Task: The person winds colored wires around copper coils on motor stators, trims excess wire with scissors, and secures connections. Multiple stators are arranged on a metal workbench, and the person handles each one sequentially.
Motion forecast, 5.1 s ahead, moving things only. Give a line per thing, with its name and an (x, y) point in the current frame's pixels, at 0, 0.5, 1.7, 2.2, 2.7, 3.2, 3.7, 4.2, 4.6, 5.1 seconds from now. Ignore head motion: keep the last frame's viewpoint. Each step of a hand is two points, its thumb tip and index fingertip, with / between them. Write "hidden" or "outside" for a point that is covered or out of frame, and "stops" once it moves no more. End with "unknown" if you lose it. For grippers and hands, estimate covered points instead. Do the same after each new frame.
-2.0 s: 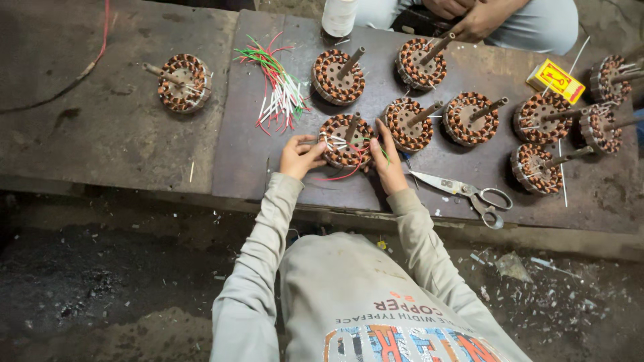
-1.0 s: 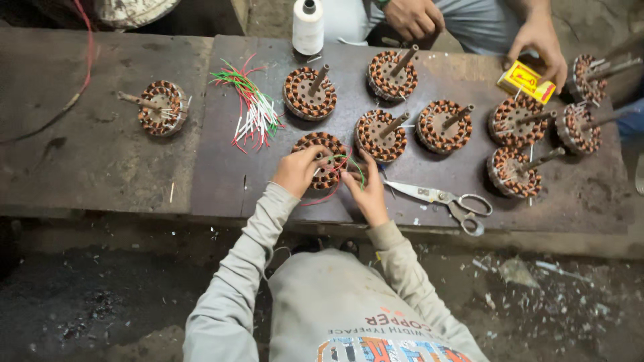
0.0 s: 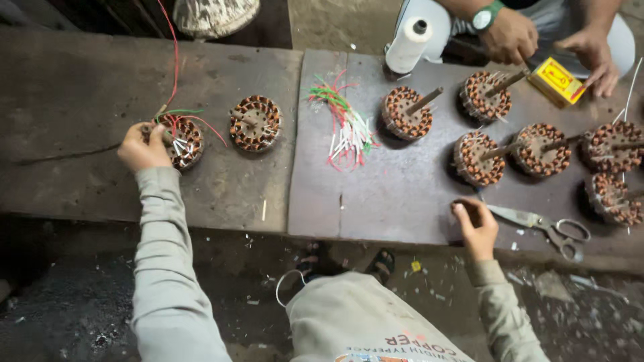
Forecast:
copper-wound stator with steel shaft: (255, 124) (271, 116) (423, 224) (408, 221) (402, 225) (401, 226) (400, 229) (398, 230) stops
left hand: (159, 124)/(154, 124) (260, 105)/(254, 98) (442, 234)/(438, 225) (443, 245)/(447, 232) (439, 246)/(440, 236) stops
right hand: (459, 207)/(461, 201) (461, 209)/(466, 208) (438, 252)/(447, 239) (439, 248)/(449, 240) (450, 248)/(457, 247) (439, 250)/(454, 245) (436, 249)/(452, 245) (443, 249)/(455, 246) (438, 253)/(453, 249) (445, 252)/(459, 249)

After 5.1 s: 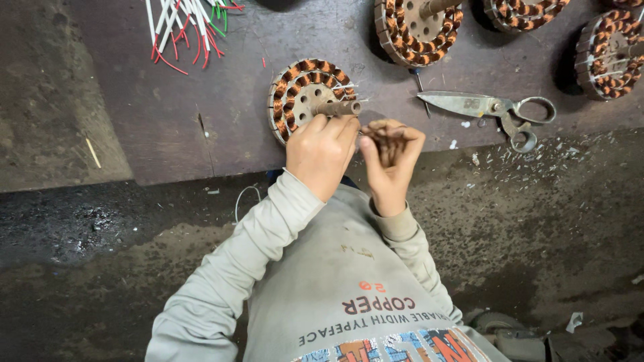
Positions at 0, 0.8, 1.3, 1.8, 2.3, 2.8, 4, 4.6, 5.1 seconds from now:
large metal scissors: (494, 106) (494, 106) (494, 106) (494, 106) (513, 111) (551, 126) (634, 143) (613, 151) (488, 118)
short white sleeve piece: hidden hidden hidden hidden hidden hidden hidden (559, 160) (455, 177)
left hand: (353, 138)/(355, 122) (354, 139)/(354, 124) (358, 139)/(359, 124) (363, 161)/(371, 143) (585, 187)/(620, 179) (627, 105)/(633, 88) (615, 144)/(595, 137) (560, 168)/(551, 159) (450, 184)/(445, 177)
right hand: (370, 140)/(390, 134) (363, 136)/(380, 137) (366, 138)/(385, 134) (457, 158)/(470, 147) (509, 154)/(535, 126) (558, 176)/(572, 151) outside (638, 182)/outside (518, 156)/(533, 138)

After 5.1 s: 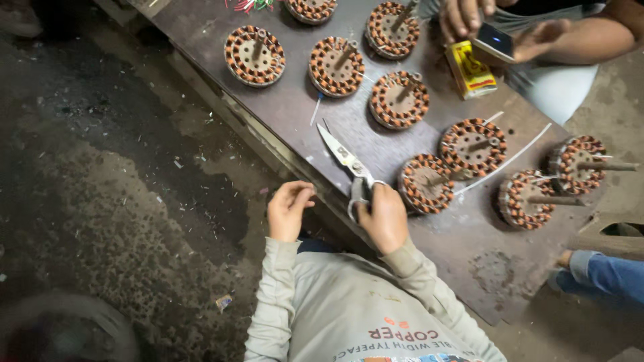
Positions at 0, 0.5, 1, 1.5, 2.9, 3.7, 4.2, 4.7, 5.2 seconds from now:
copper-wound stator with steel shaft: (255, 56) (255, 56) (255, 56) (265, 71) (264, 69) (265, 71) stops
short white sleeve piece: (313, 190) (301, 159) (281, 126) (276, 109) (274, 106) (273, 103) (270, 97) (270, 95) (274, 87)
left hand: (307, 190)/(308, 184) (287, 163)/(299, 146) (257, 99)/(265, 87) (263, 94)/(267, 88) (261, 90)/(265, 87) (260, 91)/(268, 84) (258, 87)/(268, 83) (256, 84)/(264, 81) (260, 81)/(266, 75)
right hand: (359, 202)/(373, 193) (302, 172)/(308, 169) (283, 127)/(280, 134) (278, 113)/(280, 116) (277, 111)/(279, 114) (279, 107)/(277, 112) (270, 98)/(273, 106) (275, 100)/(276, 109) (273, 95)/(276, 101)

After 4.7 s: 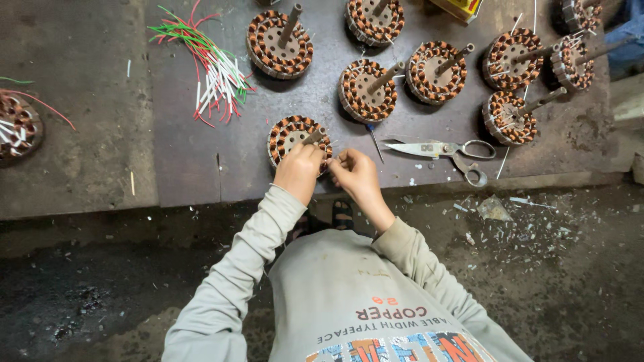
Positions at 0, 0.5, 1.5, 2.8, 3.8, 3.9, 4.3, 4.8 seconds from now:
copper-wound stator with steel shaft: (299, 146) (299, 146) (299, 147) (294, 142) (301, 144) (302, 143) (302, 156) (297, 168)
left hand: (316, 164)/(320, 156) (319, 160)/(322, 151) (314, 167)/(325, 151) (303, 133)/(284, 118) (305, 171)/(300, 156) (314, 174)/(309, 160) (320, 177)/(319, 171) (262, 151)/(260, 147)
right hand: (329, 161)/(335, 167) (328, 159)/(331, 161) (322, 161)/(331, 155) (337, 149)/(342, 137) (327, 187)/(328, 179) (334, 188)/(334, 182) (354, 192)/(353, 188) (361, 200)/(357, 196)

